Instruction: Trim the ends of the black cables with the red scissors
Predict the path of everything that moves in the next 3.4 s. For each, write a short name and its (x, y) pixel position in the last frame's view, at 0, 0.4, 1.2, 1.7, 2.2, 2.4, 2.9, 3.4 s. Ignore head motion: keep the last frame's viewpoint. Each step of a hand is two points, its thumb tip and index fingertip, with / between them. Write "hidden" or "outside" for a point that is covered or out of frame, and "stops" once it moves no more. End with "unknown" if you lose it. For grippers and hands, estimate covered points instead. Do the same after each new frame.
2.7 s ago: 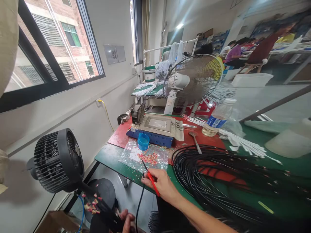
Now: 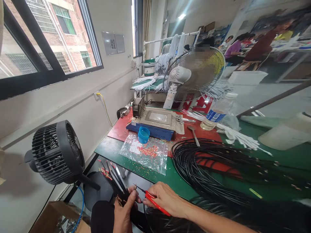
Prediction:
red-handled scissors: (152, 199) (152, 186) (146, 188) (145, 189) (145, 190) (145, 189) (145, 194) (146, 192)
single black cable: (145, 212) (145, 209) (148, 218) (148, 220) (147, 221) (147, 221) stops
left hand: (134, 190)/(134, 189) (134, 193)/(133, 190) (137, 195)/(137, 196) (135, 193)/(135, 197) (134, 193)/(134, 194) (135, 194)/(135, 194) (134, 193)/(135, 195) (135, 194)/(136, 198)
right hand: (144, 200)/(160, 202) (140, 187)/(149, 198) (137, 187)/(144, 200) (135, 185)/(139, 200) (135, 191)/(139, 200) (135, 189)/(139, 200) (136, 194)/(139, 205) (138, 188)/(141, 203)

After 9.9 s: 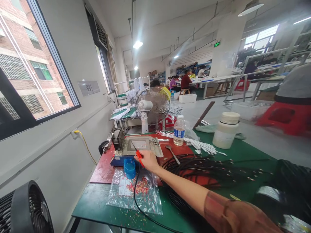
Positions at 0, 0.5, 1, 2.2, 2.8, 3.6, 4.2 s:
red-handled scissors: (139, 155) (140, 160) (209, 149) outside outside outside outside
single black cable: (136, 201) (141, 208) hidden hidden hidden hidden hidden
right hand: (136, 156)/(138, 158) (136, 161)/(140, 165) (204, 151)/(212, 157) outside outside outside outside

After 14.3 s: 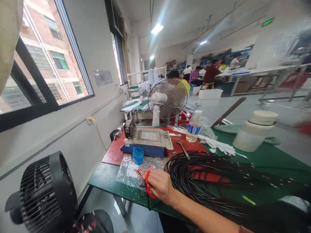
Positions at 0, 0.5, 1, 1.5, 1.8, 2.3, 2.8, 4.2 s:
red-handled scissors: (147, 182) outside outside outside outside outside outside outside
single black cable: (149, 205) (163, 204) (163, 204) (163, 203) (163, 204) (164, 204) (165, 210) (164, 208)
right hand: (147, 180)/(146, 182) outside outside outside outside outside (144, 231)/outside outside

